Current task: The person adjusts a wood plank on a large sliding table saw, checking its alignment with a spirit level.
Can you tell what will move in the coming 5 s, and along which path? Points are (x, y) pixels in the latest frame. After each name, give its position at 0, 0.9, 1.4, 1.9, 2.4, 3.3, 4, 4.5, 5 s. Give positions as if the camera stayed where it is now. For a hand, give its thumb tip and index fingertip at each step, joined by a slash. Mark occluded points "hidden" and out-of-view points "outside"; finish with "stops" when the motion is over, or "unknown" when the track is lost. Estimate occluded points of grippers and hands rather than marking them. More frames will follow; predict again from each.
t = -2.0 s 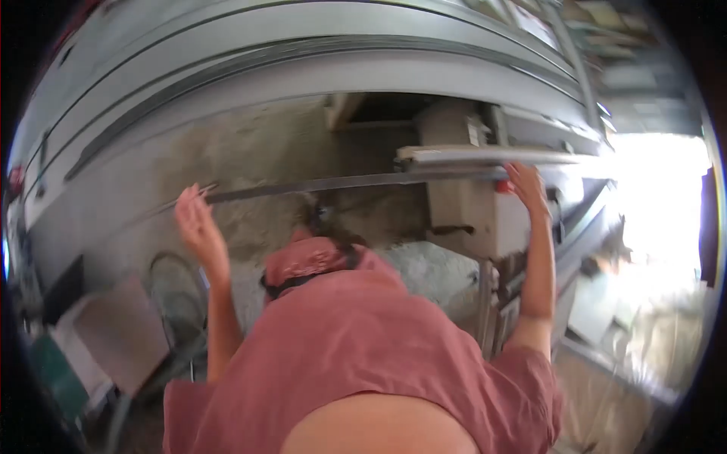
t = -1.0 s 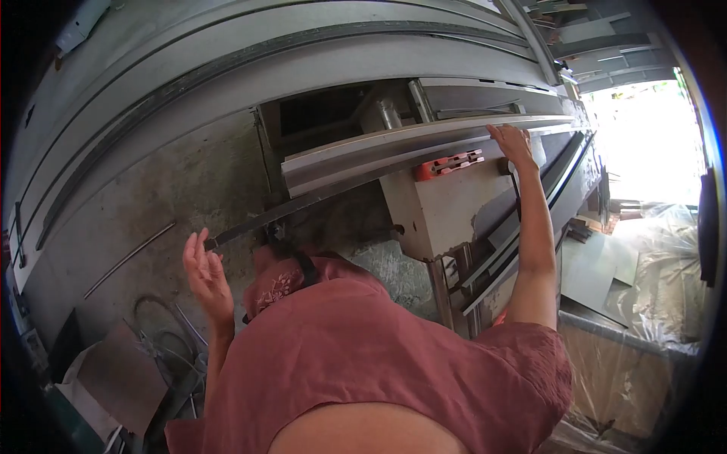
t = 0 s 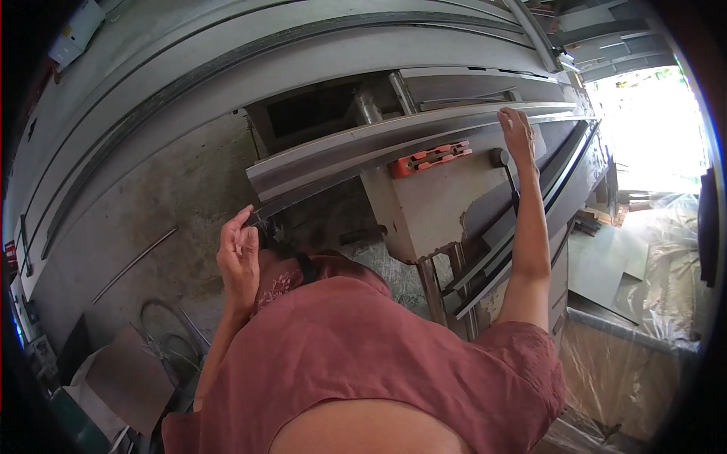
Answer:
long dark wood strip: (466, 133) (504, 129) (518, 129) (527, 127) (535, 122) hidden hidden hidden hidden
long dark wood strip: (256, 48) (256, 48) (256, 48) (256, 48) (256, 48) (256, 48) (256, 48) (191, 90) (109, 171)
left hand: (251, 228)/(247, 213) (366, 179)/(358, 161) (412, 160)/(395, 135) (420, 145)/(407, 122) (145, 171)/(183, 137) (189, 81)/(182, 69) (201, 86)/(194, 81) (204, 88)/(193, 84) (99, 185)/(93, 182)
right hand: (500, 115)/(503, 110) (474, 140)/(470, 126) (475, 141)/(469, 126) (491, 137)/(487, 127) (508, 134)/(504, 125) (526, 277)/(527, 268) (526, 292)/(535, 281) (510, 318)/(521, 305) (382, 185)/(403, 142)

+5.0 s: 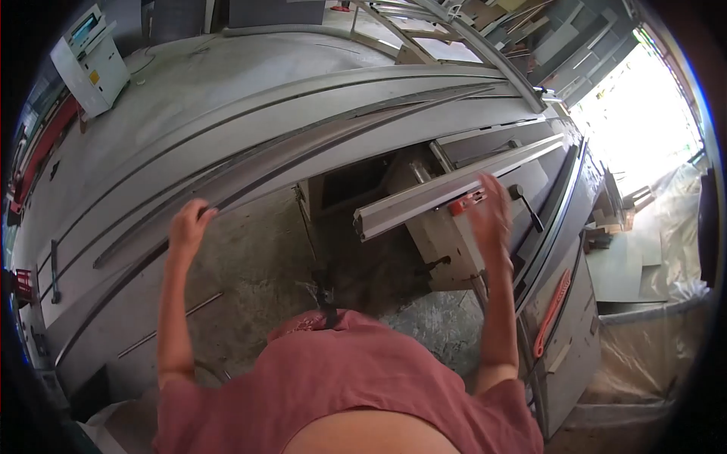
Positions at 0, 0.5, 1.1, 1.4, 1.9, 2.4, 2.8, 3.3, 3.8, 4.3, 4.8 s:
long dark wood strip: (233, 199) (136, 347) (156, 337) (200, 298) (178, 346) (145, 377) (186, 354) (263, 296) (260, 250) (343, 222) (384, 222)
left hand: (215, 210)/(204, 208) (150, 335)/(139, 331) (125, 364)/(142, 349) (122, 370)/(126, 356) (96, 375)/(98, 363) (85, 363)/(87, 345) (80, 349)/(81, 332) (83, 333)/(86, 314) (94, 303)/(99, 284) (121, 308)/(131, 287) (170, 307)/(182, 281)
right hand: (469, 202)/(480, 174) (215, 275)/(203, 261) (221, 293)/(210, 280) (209, 311)/(202, 297) (175, 355)/(166, 342) (173, 347)/(165, 326) (272, 305)/(275, 280) (296, 274)/(304, 254) (347, 233)/(361, 226) (402, 208)/(412, 207) (461, 182)/(467, 185)

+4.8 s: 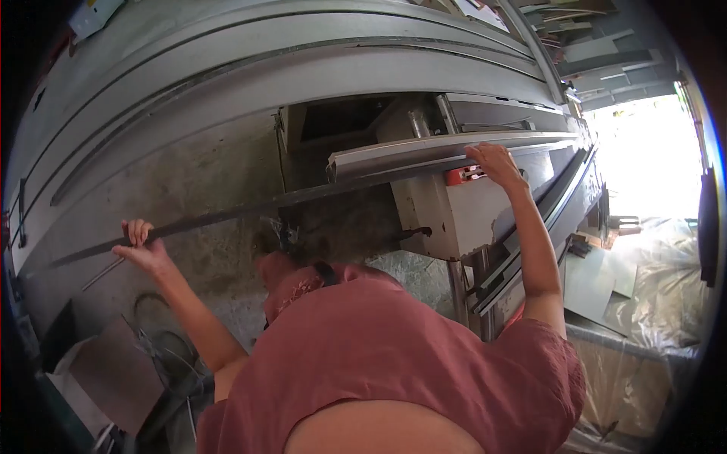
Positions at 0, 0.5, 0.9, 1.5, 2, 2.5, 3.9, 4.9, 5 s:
long dark wood strip: (363, 183) (345, 192) (288, 207) (324, 194) (385, 180) (395, 181) (357, 191) (459, 169) (466, 168)
left hand: (112, 251)/(124, 222) (150, 248)/(171, 212) (183, 246)/(204, 208) (82, 299)/(93, 284) (90, 275)/(95, 262) (141, 256)/(151, 238) (131, 293)/(138, 285) (145, 272)/(154, 254) (157, 268)/(167, 249)
right hand: (468, 150)/(473, 155) (449, 141)/(452, 135) (328, 204)/(329, 188) (337, 200)/(340, 185) (391, 183)/(397, 176) (456, 154)/(462, 157) (394, 190)/(393, 175) (456, 160)/(466, 164) (466, 157)/(476, 162)

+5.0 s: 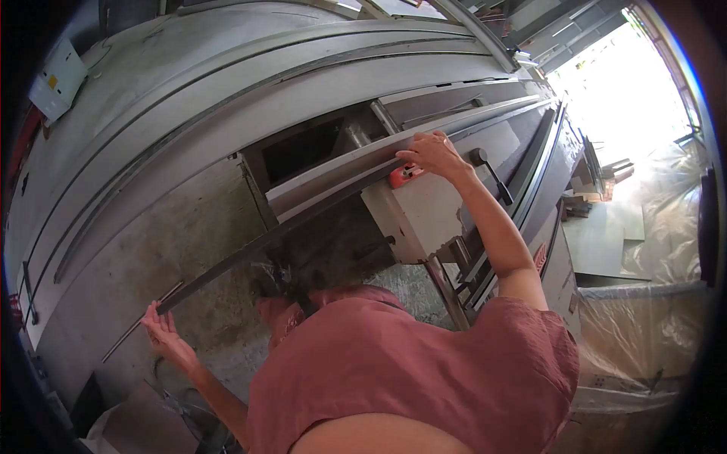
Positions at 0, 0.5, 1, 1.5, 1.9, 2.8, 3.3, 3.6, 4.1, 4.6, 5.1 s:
long dark wood strip: (392, 166) (401, 159) (435, 145) (471, 135) (490, 127) (512, 125) (540, 176) (529, 197) hidden hidden hidden
long dark speckled wood strip: (239, 93) (239, 93) (239, 93) (239, 93) (239, 93) (239, 93) (239, 93) (239, 93) (239, 93) (193, 143) (159, 206)
left hand: (141, 321)/(149, 304) (190, 295)/(198, 278) (257, 252)/(267, 236) (347, 193)/(350, 186) (394, 156)/(396, 157) (466, 127)/(453, 134) (482, 130)/(477, 132) (320, 100)/(338, 103) (160, 164)/(147, 156) (146, 161)/(138, 162) (72, 292)/(67, 285)
right hand: (399, 154)/(415, 157) (440, 123)/(455, 135) (454, 126)/(458, 122) (455, 139)/(457, 129) (465, 146)/(462, 131) (472, 138)/(467, 134) (533, 184)/(527, 176) (512, 261)/(509, 254) (502, 280)/(501, 266) (290, 291)/(283, 271) (165, 189)/(145, 163)

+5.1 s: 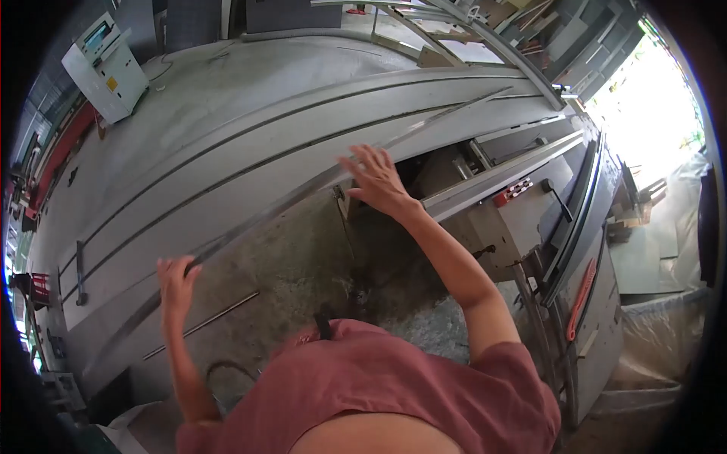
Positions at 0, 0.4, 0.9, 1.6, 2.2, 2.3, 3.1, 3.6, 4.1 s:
long dark speckled wood strip: (273, 211) (260, 234) (214, 275) (223, 278) (260, 299) (261, 302) (289, 295) (327, 268) (360, 247)
left hand: (198, 268)/(191, 260) (143, 339)/(131, 340) (106, 363)/(105, 360) (103, 388)/(104, 383) (98, 372)/(99, 366) (97, 371)/(98, 365) (105, 352)/(108, 341) (110, 327)/(113, 315) (129, 303)/(139, 292)
right hand: (351, 184)/(343, 158) (267, 226)/(262, 220) (181, 320)/(172, 301) (209, 295)/(203, 281) (241, 324)/(231, 313) (245, 325)/(236, 314) (258, 312)/(271, 298) (328, 270)/(334, 260) (404, 219)/(413, 220)

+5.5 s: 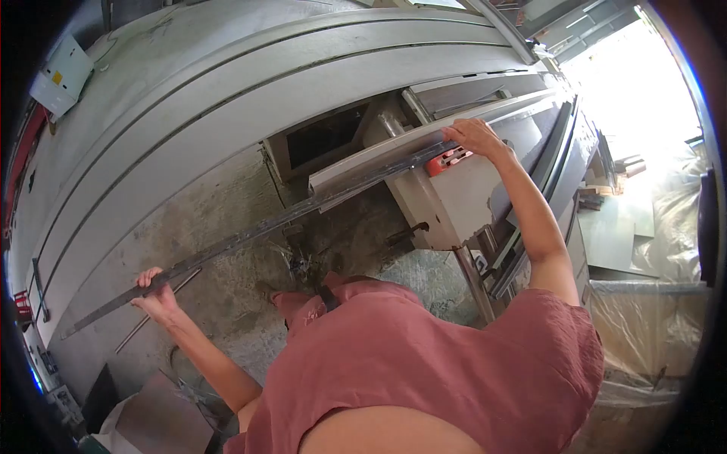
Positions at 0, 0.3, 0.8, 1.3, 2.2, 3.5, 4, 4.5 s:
long dark speckled wood strip: (352, 186) (358, 183) (342, 197) (349, 195) (394, 172) (335, 205) (301, 226) (361, 196)
left hand: (127, 302)/(139, 284) (135, 298)/(150, 277) (146, 308)/(162, 288) (148, 314)/(160, 284) (92, 330)/(98, 317) (173, 298)/(175, 284) (107, 350)/(113, 338) (112, 340)/(119, 319)
right hand: (443, 130)/(452, 139) (457, 123)/(465, 134) (399, 162)/(400, 149) (377, 191)/(377, 174) (409, 166)/(420, 161) (337, 217)/(323, 195) (333, 215)/(321, 199) (363, 191)/(369, 178)

